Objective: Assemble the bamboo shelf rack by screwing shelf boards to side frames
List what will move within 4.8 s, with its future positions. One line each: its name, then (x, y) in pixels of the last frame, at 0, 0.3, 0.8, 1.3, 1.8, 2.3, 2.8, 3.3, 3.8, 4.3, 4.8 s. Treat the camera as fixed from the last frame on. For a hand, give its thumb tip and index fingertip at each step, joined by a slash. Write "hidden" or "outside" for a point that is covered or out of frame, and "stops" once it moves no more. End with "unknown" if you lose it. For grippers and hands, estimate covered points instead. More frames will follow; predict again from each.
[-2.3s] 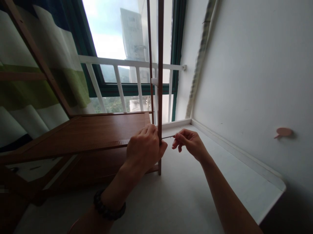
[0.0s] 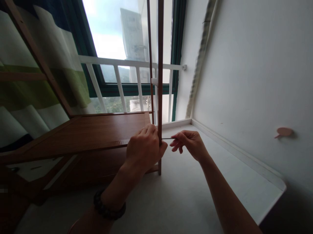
L-shaped metal hex key: (169, 138) (169, 138) (157, 182) outside (153, 232) (158, 158) (165, 139) (172, 130) (173, 131) (168, 136) (168, 138)
left hand: (162, 139)/(157, 139) (163, 139)/(157, 138) (163, 139)/(158, 135) outside/(178, 216) (151, 232)/(154, 227) (150, 161)/(148, 163) (167, 141)/(164, 142) (157, 145)/(161, 136) (164, 146)/(159, 144) (164, 144)/(160, 140) (163, 142)/(160, 140)
right hand: (178, 135)/(173, 139) (177, 131)/(173, 132) (166, 140)/(166, 140) (166, 152)/(165, 152) (165, 153)/(164, 153) (178, 125)/(178, 127) (170, 144)/(165, 142) (172, 135)/(172, 134) (173, 136)/(173, 128) (173, 135)/(173, 134) (174, 139)/(172, 140)

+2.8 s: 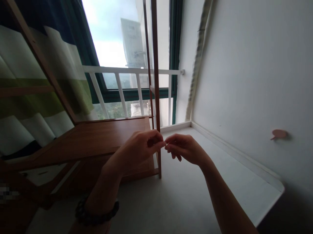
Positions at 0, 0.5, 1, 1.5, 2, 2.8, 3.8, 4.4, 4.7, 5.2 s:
L-shaped metal hex key: (164, 143) (170, 134) (172, 135) (166, 140) (167, 142) stops
left hand: (165, 145)/(163, 146) (157, 149)/(160, 140) (163, 149)/(159, 148) (163, 148)/(160, 144) stops
right hand: (168, 148)/(164, 146) (171, 140)/(171, 138) (172, 140)/(171, 133) (171, 139)/(171, 138) (172, 143)/(171, 144) (176, 139)/(172, 136) (176, 137)/(173, 143) (175, 139)/(172, 136) (173, 136)/(178, 150) (179, 144)/(172, 137)

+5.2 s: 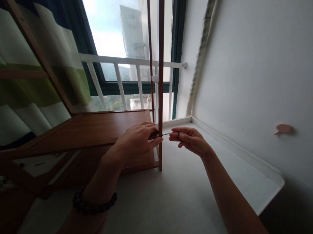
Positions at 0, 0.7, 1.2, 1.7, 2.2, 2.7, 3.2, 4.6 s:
right hand: (181, 137)/(174, 130) (177, 130)/(173, 129) (175, 131)/(178, 136) (180, 138)/(175, 131) (178, 128)/(175, 126) (177, 129)/(172, 128) (175, 133)/(177, 146) (182, 129)/(181, 129)

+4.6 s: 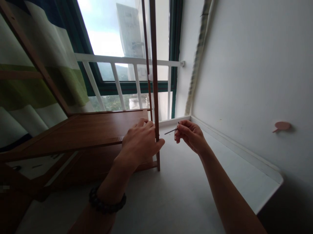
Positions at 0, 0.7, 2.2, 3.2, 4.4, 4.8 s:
right hand: (180, 128)/(178, 128) (175, 135)/(178, 134) (171, 126)/(175, 134) (173, 130)/(174, 137) (175, 130)/(172, 129) (174, 130)/(171, 128)

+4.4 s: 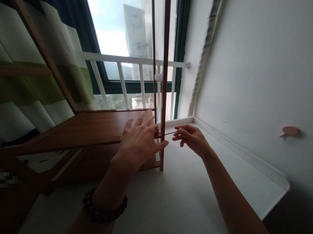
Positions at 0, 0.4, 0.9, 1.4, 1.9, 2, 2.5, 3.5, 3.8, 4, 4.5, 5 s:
right hand: (180, 131)/(177, 129) (180, 131)/(175, 128) (183, 139)/(176, 131) (177, 125)/(175, 131) (180, 131)/(177, 136) (179, 132)/(178, 141) (182, 137)/(176, 131) (181, 131)/(175, 131) (177, 130)/(180, 143) (179, 133)/(177, 134) (181, 130)/(175, 134) (181, 128)/(174, 128)

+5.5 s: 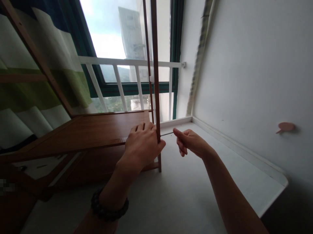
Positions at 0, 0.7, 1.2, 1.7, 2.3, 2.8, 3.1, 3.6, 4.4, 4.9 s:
right hand: (174, 131)/(181, 148) (180, 136)/(176, 133) (174, 127)/(175, 133) (175, 133)/(174, 140) (179, 137)/(172, 132) (174, 128)/(172, 131) (176, 134)/(170, 132) (173, 132)/(172, 137) (175, 127)/(169, 127) (174, 132)/(175, 146)

